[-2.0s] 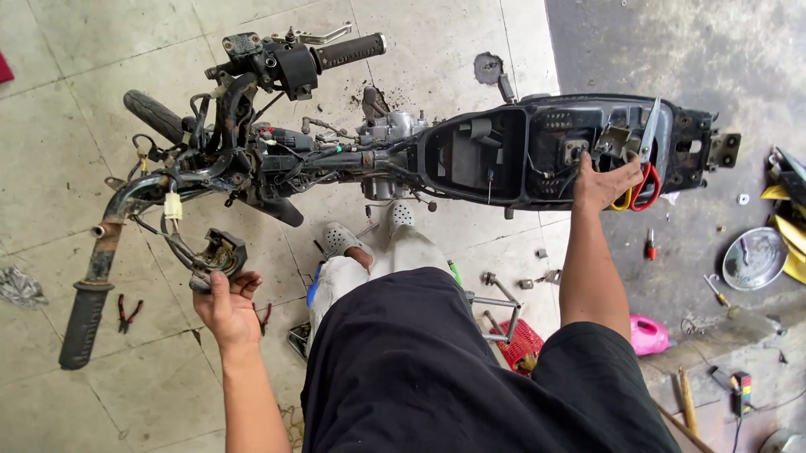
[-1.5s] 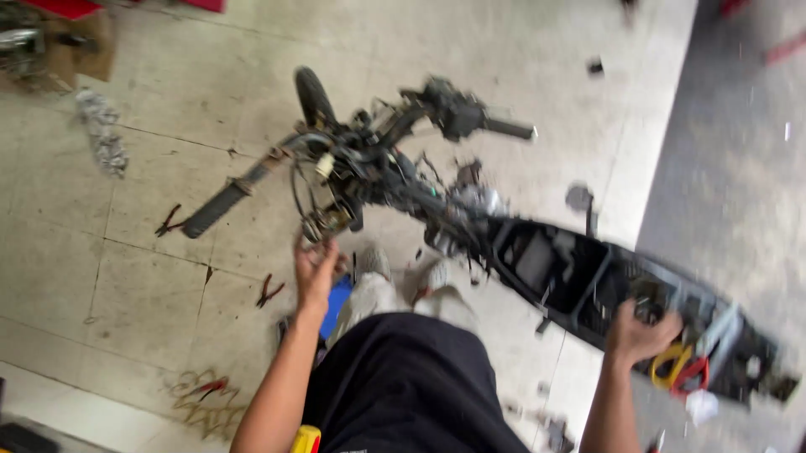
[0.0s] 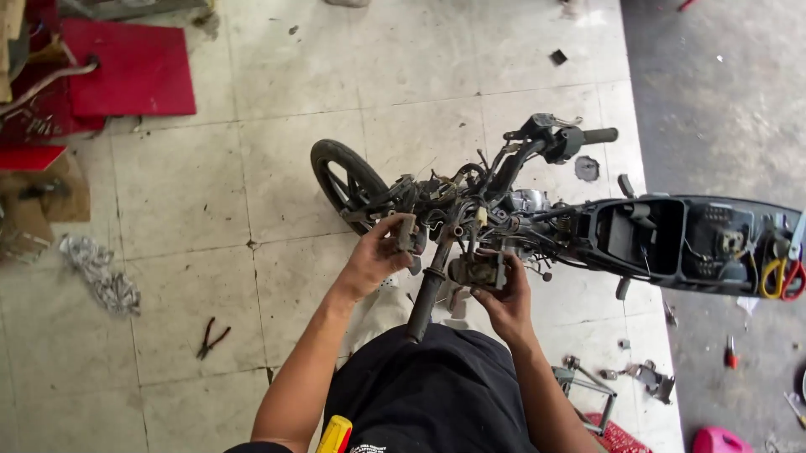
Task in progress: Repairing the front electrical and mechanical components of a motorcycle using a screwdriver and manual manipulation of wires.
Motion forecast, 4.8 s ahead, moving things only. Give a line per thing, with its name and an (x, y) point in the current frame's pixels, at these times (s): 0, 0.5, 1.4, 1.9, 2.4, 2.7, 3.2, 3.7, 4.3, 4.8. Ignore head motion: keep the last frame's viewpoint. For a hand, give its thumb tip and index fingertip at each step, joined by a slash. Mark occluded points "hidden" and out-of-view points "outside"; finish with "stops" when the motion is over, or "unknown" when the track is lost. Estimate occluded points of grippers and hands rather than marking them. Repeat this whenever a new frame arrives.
wired black switch housing half: (479, 269) (469, 264) (467, 270) (461, 265) stops
black switch housing cover: (409, 237) (424, 234) (434, 245) (434, 246) (436, 246) (436, 247) (440, 247) (439, 249) (430, 247) (434, 242)
left hand: (414, 261)/(412, 215) (429, 252)/(429, 213) (443, 269)/(443, 227) (442, 271)/(442, 226) (437, 258)/(441, 227) (441, 260)/(446, 227) (444, 262)/(448, 225) (432, 249)/(446, 223) (436, 259)/(429, 231) (419, 262)/(438, 226)
right hand: (473, 289)/(499, 250) (459, 280)/(491, 243) (456, 289)/(479, 247) (449, 287)/(477, 246) (455, 284)/(478, 245) (450, 281)/(476, 242) (447, 280)/(475, 241) (452, 285)/(477, 240) stops

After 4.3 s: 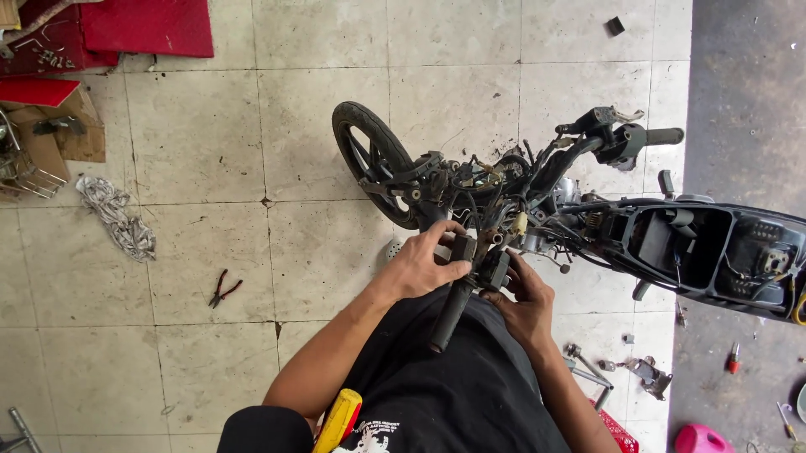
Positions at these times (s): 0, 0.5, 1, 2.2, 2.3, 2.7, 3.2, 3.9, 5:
wired black switch housing half: (496, 268) (490, 269) (497, 271) (486, 271) (484, 271) (480, 276) (486, 279) (481, 269) (449, 262)
left hand: (468, 267)/(461, 233) (448, 266)/(475, 234) (465, 271)/(478, 237) (485, 282)/(476, 235) (483, 280)/(477, 234) (477, 269)/(478, 228) (432, 274)/(425, 262) (433, 294)/(426, 292) (463, 245)/(469, 224)
right hand: (479, 292)/(510, 248) (481, 293)/(514, 249) (482, 293)/(513, 249) (476, 288)/(502, 248) (474, 287)/(502, 248) (476, 287)/(505, 248) (480, 289)/(506, 242) (475, 289)/(471, 244) (474, 290)/(479, 244)

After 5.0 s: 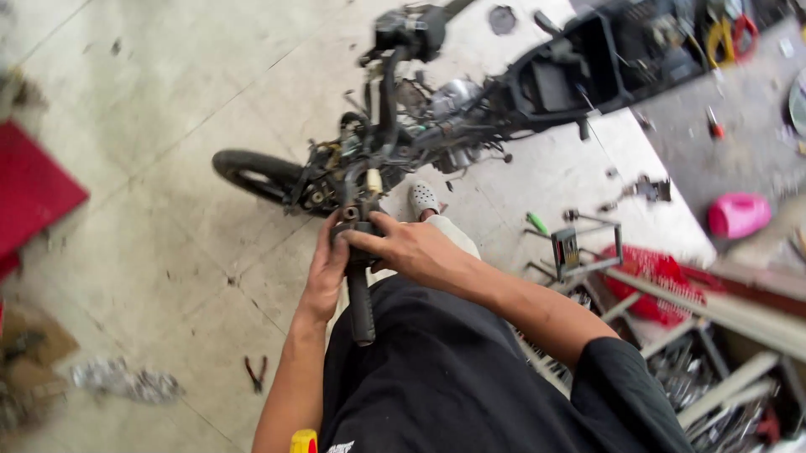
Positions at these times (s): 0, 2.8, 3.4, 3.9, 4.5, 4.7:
wired black switch housing half: (373, 243) hidden hidden (502, 275) stops
black switch housing cover: (353, 242) hidden hidden hidden (482, 259) (482, 259)
long yellow and red screwdriver: hidden (457, 354) (448, 347) (442, 336) (373, 335) (379, 343)
left hand: (339, 236)/(341, 210) (397, 334)/(396, 331) (430, 316)/(429, 312) (425, 334)/(423, 318) (354, 346)/(361, 324) (360, 352)/(368, 330)
right hand: (372, 269)/(341, 230) (434, 344)/(434, 346) (434, 342)/(433, 349) (452, 347)/(454, 342) (423, 350)/(424, 340) (380, 356)/(379, 319)

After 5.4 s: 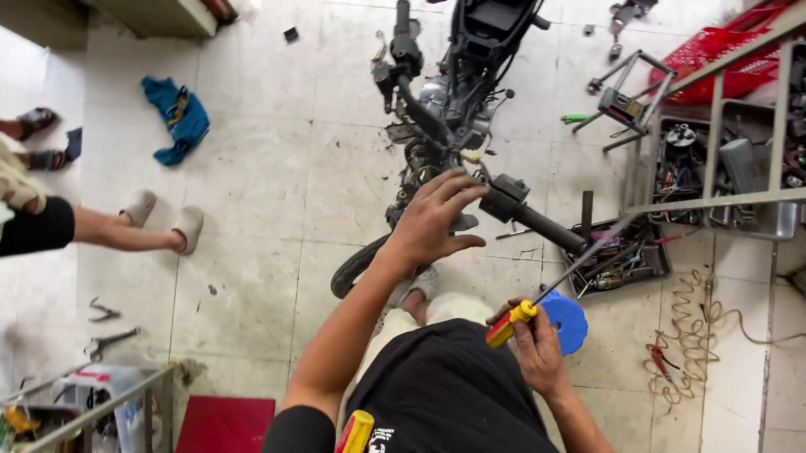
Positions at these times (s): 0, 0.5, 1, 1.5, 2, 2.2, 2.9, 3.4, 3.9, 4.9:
long yellow and red screwdriver: (534, 306) (534, 309) (442, 306) (413, 302) (428, 309) (421, 307) (426, 315) (428, 315) (423, 307) (422, 322)
left hand: (483, 246)/(488, 191) (494, 226)/(527, 179) (482, 222)/(528, 181) (486, 219)/(529, 183) (485, 219)/(529, 183) (485, 218)/(529, 183) (487, 214)/(525, 182) (484, 204)/(522, 182) (478, 204)/(521, 180) (481, 236)/(498, 217)
right hand: (517, 321)/(508, 304) (525, 324)/(521, 308) (422, 326)/(448, 318) (389, 320)/(417, 318) (401, 325)/(428, 326) (396, 327)/(418, 326) (394, 326)/(423, 335) (398, 327)/(424, 333) (395, 319)/(423, 325) (399, 334)/(426, 333)

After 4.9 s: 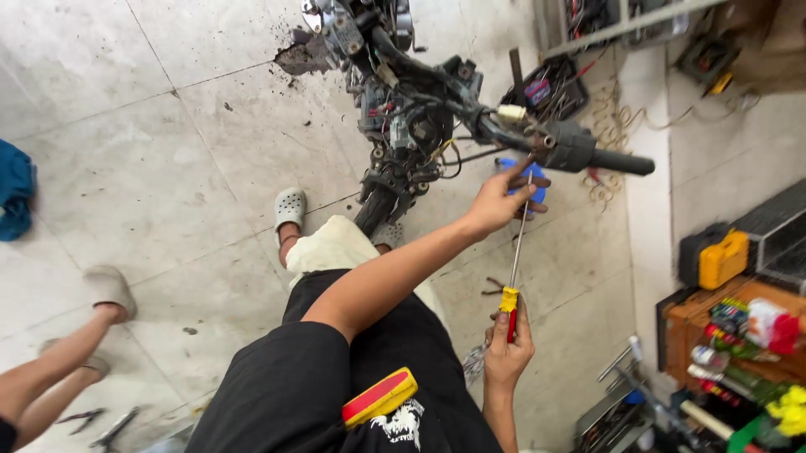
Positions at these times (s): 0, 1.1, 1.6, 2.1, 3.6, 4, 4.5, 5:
long yellow and red screwdriver: (511, 289) (517, 279) (501, 274) (490, 271) (523, 282) (522, 283) (519, 274) (524, 291)
left hand: (533, 185)/(533, 154) (540, 167)/(547, 148) (541, 167)/(547, 145) (538, 167)/(548, 150) (565, 172)/(564, 124) (566, 172)/(566, 127) (559, 167)/(552, 168) (554, 185)/(559, 153)
right hand: (502, 313)/(517, 295) (509, 305)/(525, 285) (490, 298)/(507, 278) (475, 298)/(499, 276) (520, 309)/(509, 301) (526, 308)/(504, 300) (511, 306)/(513, 301) (520, 326)/(534, 314)

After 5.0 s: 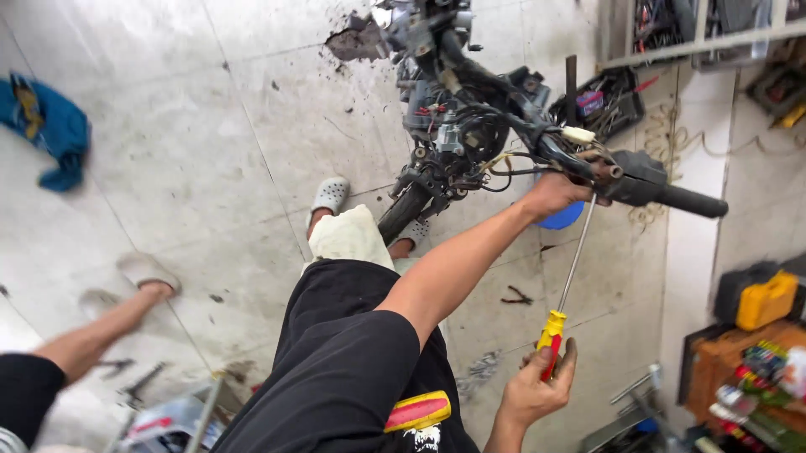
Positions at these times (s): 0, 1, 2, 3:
long yellow and red screwdriver: (558, 313) (532, 291) (494, 286) (531, 296)
left hand: (606, 206)/(616, 173) (656, 201)/(668, 157) (677, 154)/(618, 189) (592, 147)/(609, 149)
right hand: (550, 349)/(566, 340) (533, 326)/(524, 308) (497, 317)/(485, 312) (527, 328)/(529, 316)

